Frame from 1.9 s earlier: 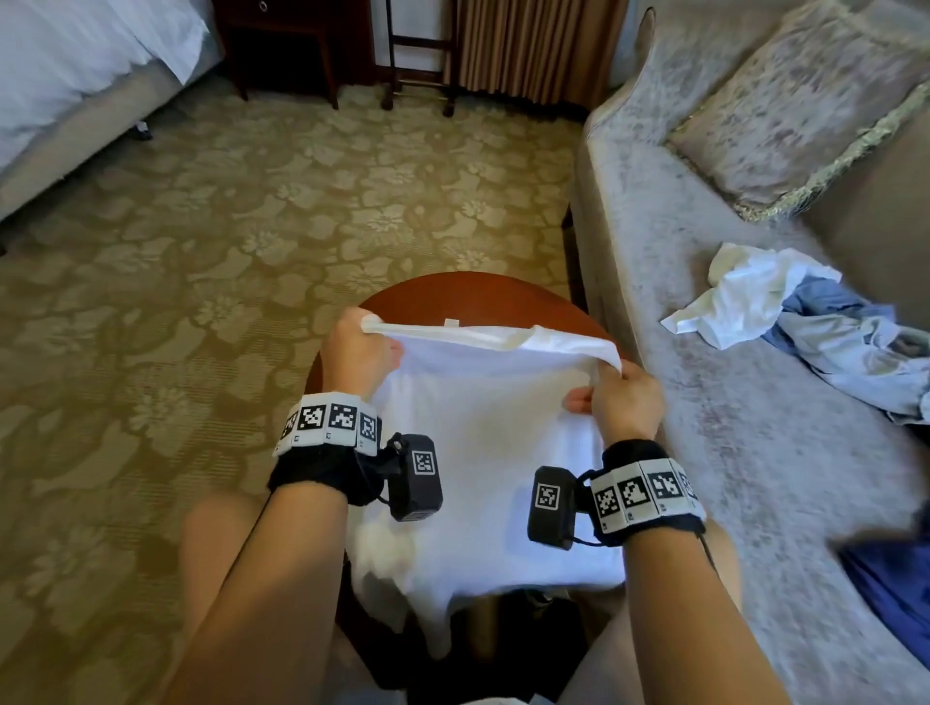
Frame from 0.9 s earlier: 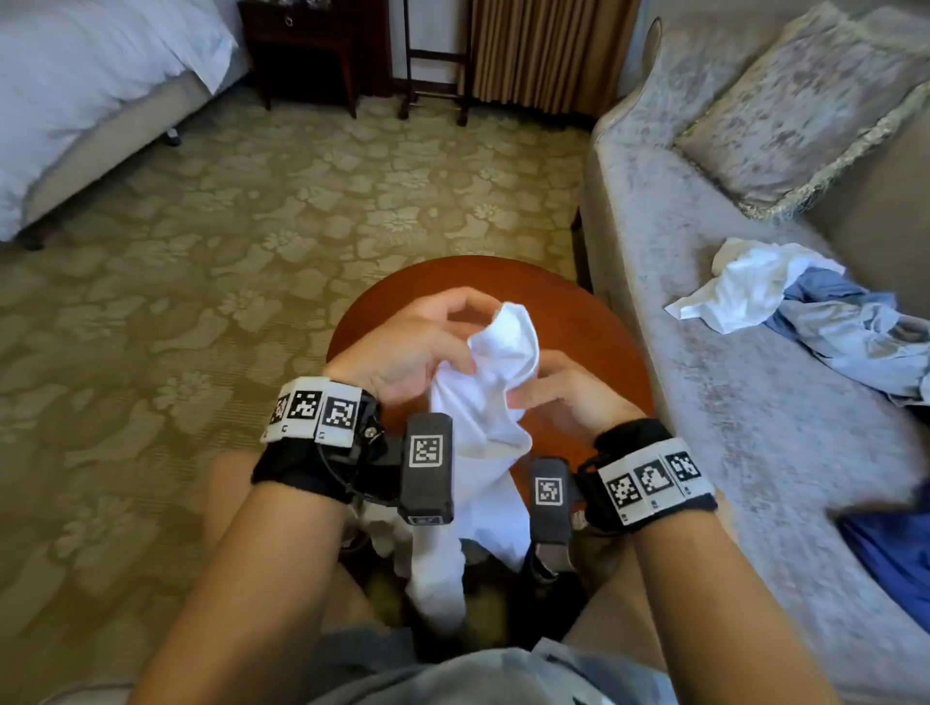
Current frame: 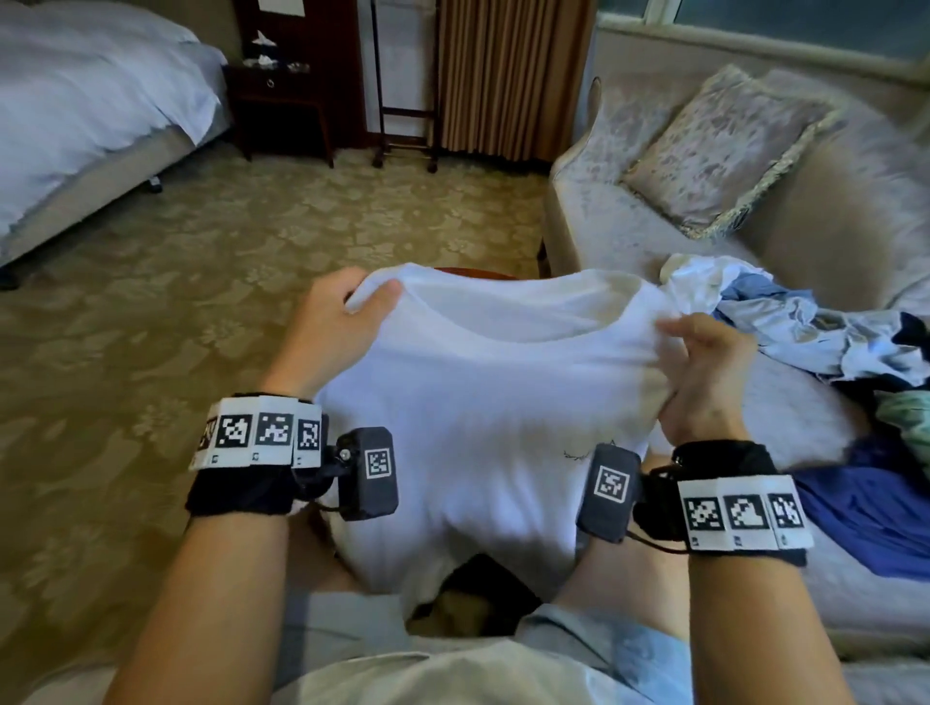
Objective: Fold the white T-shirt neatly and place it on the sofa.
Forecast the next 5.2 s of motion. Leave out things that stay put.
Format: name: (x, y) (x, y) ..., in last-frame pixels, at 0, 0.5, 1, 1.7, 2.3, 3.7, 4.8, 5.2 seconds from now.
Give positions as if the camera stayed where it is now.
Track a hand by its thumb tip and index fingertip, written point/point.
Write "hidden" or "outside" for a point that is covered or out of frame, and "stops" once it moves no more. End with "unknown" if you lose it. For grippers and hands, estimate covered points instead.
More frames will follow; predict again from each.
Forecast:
white T-shirt: (494, 429) (483, 431) (468, 354) (461, 378) (461, 382) (453, 390) (451, 382) (474, 368)
left hand: (399, 286)/(368, 315) (345, 313)/(345, 318) (427, 254)/(395, 216) (414, 357)/(388, 329) (411, 378)/(367, 335) (390, 339)/(366, 341) (293, 305)/(306, 322) (421, 288)/(427, 283)
right hand: (653, 323)/(667, 335) (616, 312)/(620, 308) (517, 272)/(548, 230) (474, 359)/(509, 335) (469, 391)/(511, 361) (458, 351)/(477, 331) (373, 351)/(407, 322) (430, 334)/(447, 305)

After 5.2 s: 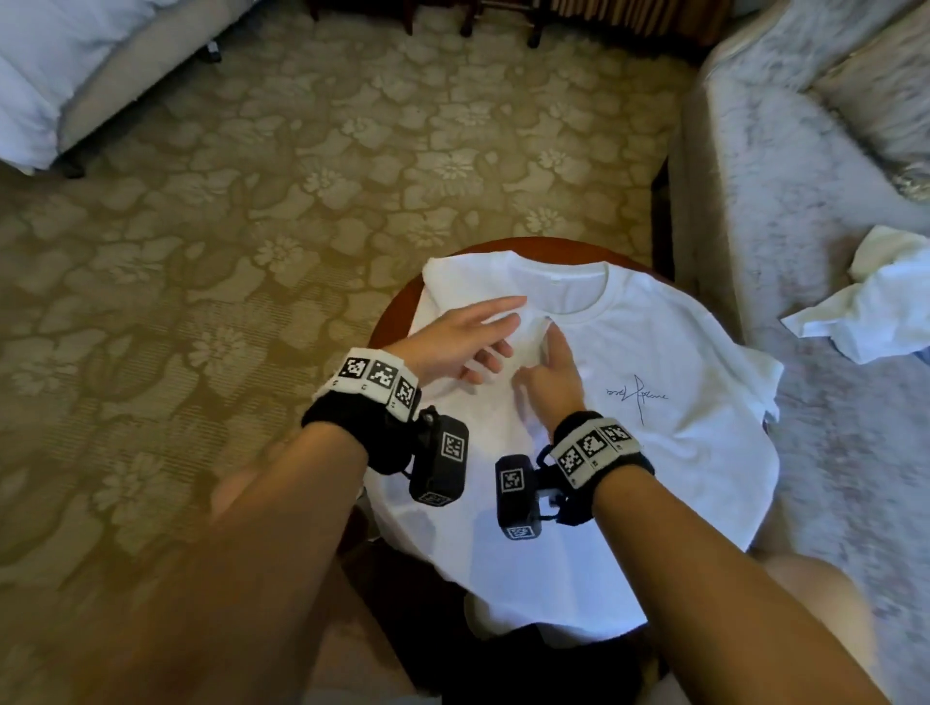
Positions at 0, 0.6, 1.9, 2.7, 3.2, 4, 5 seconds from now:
white T-shirt: (574, 436) (563, 443) (564, 440) (589, 445) (546, 445) (545, 440) (553, 426)
left hand: (516, 316)/(525, 300) (650, 400)/(637, 353) (655, 414)/(633, 353) (619, 370)/(598, 324) (532, 398)/(513, 351) (551, 389)/(518, 334) (577, 330)/(550, 282)
right hand: (516, 365)/(544, 317) (759, 407)/(760, 416) (756, 450)/(751, 453) (826, 380)/(854, 380) (601, 418)/(598, 379) (585, 374)/(605, 335) (575, 328)/(606, 298)

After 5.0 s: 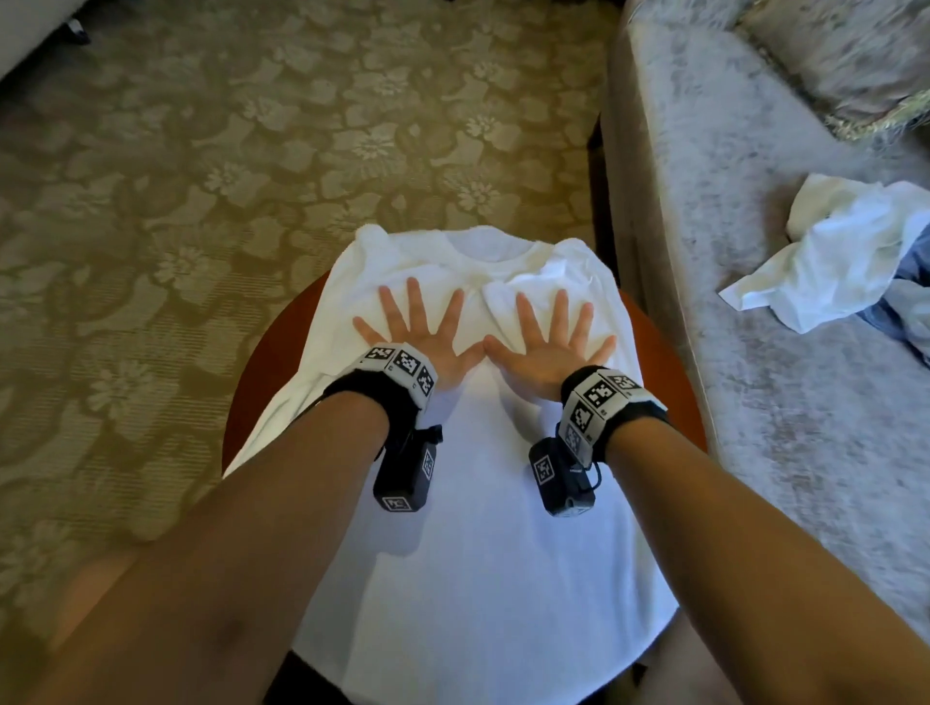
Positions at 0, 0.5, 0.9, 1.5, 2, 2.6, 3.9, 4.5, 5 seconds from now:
white T-shirt: (472, 458) (485, 402) (477, 433) (465, 474) (468, 455) (471, 482) (478, 556) (500, 499) (493, 451)
left hand: (488, 343)/(454, 288) (492, 258)/(461, 221) (475, 336)/(460, 289) (433, 446)/(424, 391) (435, 413)/(425, 365) (269, 486)/(186, 467) (252, 669)/(252, 675) (484, 539)/(446, 575) (621, 618)/(612, 490)
right hand: (482, 344)/(519, 300) (486, 259)/(518, 229) (474, 331)/(511, 284) (434, 451)/(470, 389) (435, 422)/(471, 363) (392, 466)/(424, 392) (358, 637)/(353, 635) (695, 539)/(679, 518) (700, 553)/(686, 546)

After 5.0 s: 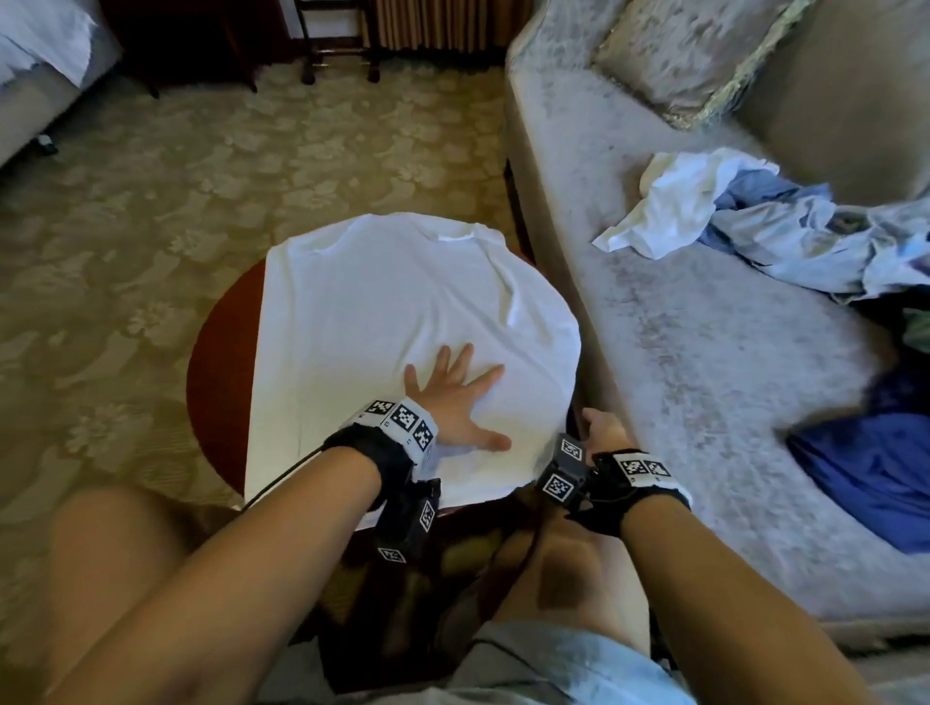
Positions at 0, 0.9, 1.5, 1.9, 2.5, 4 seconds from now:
white T-shirt: (407, 356) (395, 369) (397, 365) (400, 363) (394, 358) (391, 379)
left hand: (510, 446)/(499, 365) (530, 437)/(542, 423) (541, 399)/(543, 396) (551, 418)/(557, 397) (540, 413)/(559, 372) (278, 420)/(249, 439)
right hand: (585, 412)/(583, 422) (549, 449)/(541, 420) (586, 405)/(585, 397) (613, 388)/(558, 415) (586, 367)/(542, 371) (542, 417)/(553, 423)

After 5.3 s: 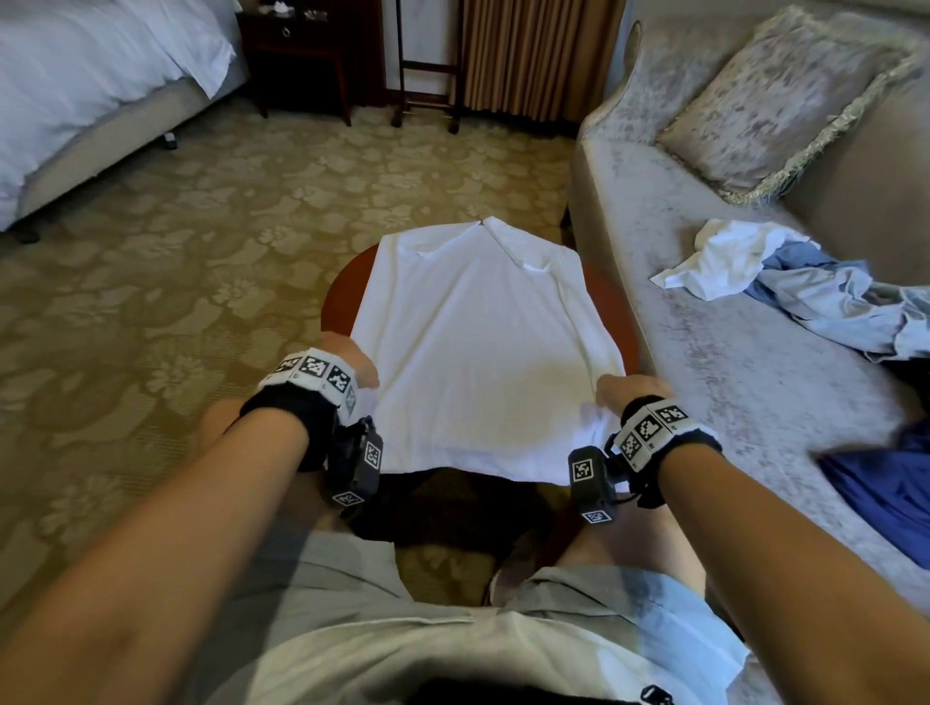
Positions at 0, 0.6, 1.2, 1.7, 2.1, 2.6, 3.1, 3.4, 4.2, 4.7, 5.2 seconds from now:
white T-shirt: (484, 353) (481, 340) (483, 336) (477, 319) (485, 320) (481, 356) (485, 358) (481, 360) (483, 344) (483, 325) (485, 310)
left hand: (372, 383)/(338, 363) (415, 325)/(404, 320) (418, 224)/(392, 223) (405, 211)/(410, 206) (395, 209)/(399, 201) (372, 256)/(379, 292) (388, 292)/(382, 294) (371, 326)/(364, 317) (461, 284)/(441, 254) (426, 241)/(414, 223) (364, 335)/(347, 348)
right hand: (599, 390)/(635, 397) (573, 331)/(588, 339) (560, 244)/(578, 251) (556, 221)/(562, 216) (588, 225)/(582, 229) (592, 280)/(588, 303) (590, 311)/(599, 314) (598, 336)/(609, 316) (506, 291)/(526, 265) (564, 258)/(567, 241) (613, 352)/(620, 367)

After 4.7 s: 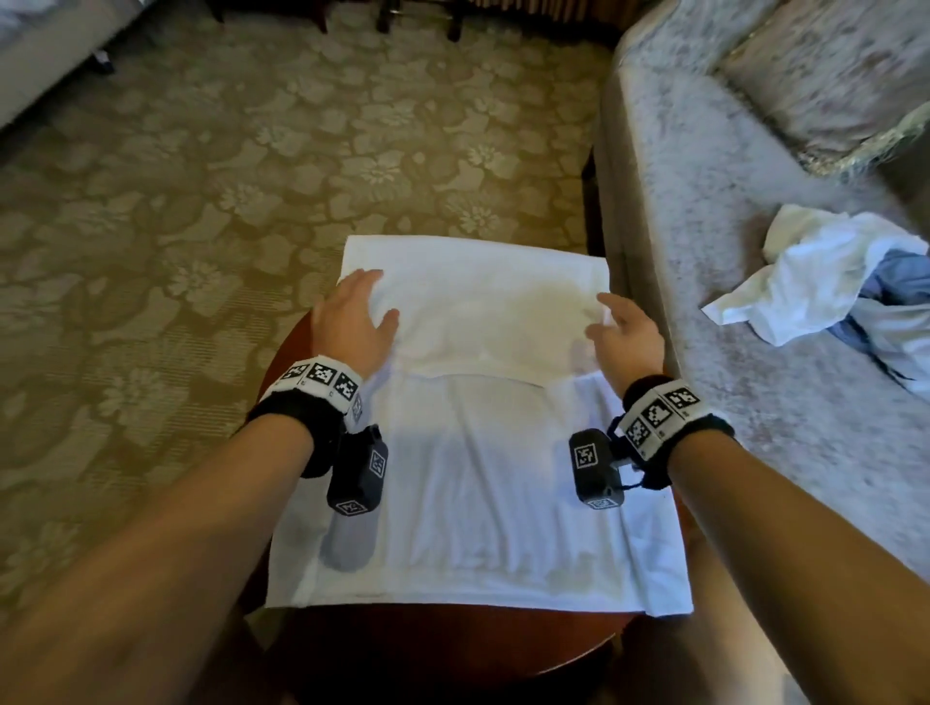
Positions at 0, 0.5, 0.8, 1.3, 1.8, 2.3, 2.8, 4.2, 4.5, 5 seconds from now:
white T-shirt: (477, 429) (477, 432) (478, 454) (480, 464) (478, 465) (475, 541) (465, 440) (461, 408) (481, 451) (482, 506)
left hand: (395, 308)/(379, 274) (305, 479)/(287, 481) (310, 516)/(298, 546) (306, 551)/(345, 531) (319, 508)/(334, 495) (273, 476)/(283, 503) (323, 344)/(305, 370) (368, 359)/(377, 339) (382, 379)/(359, 354) (380, 378)/(370, 389)
right hand: (595, 330)/(600, 297) (659, 499)/(663, 498) (655, 541)/(657, 539) (625, 557)/(612, 537) (657, 508)/(656, 493) (725, 547)/(720, 556) (603, 351)/(607, 366) (509, 377)/(496, 354) (537, 397)/(555, 408) (527, 376)/(549, 393)

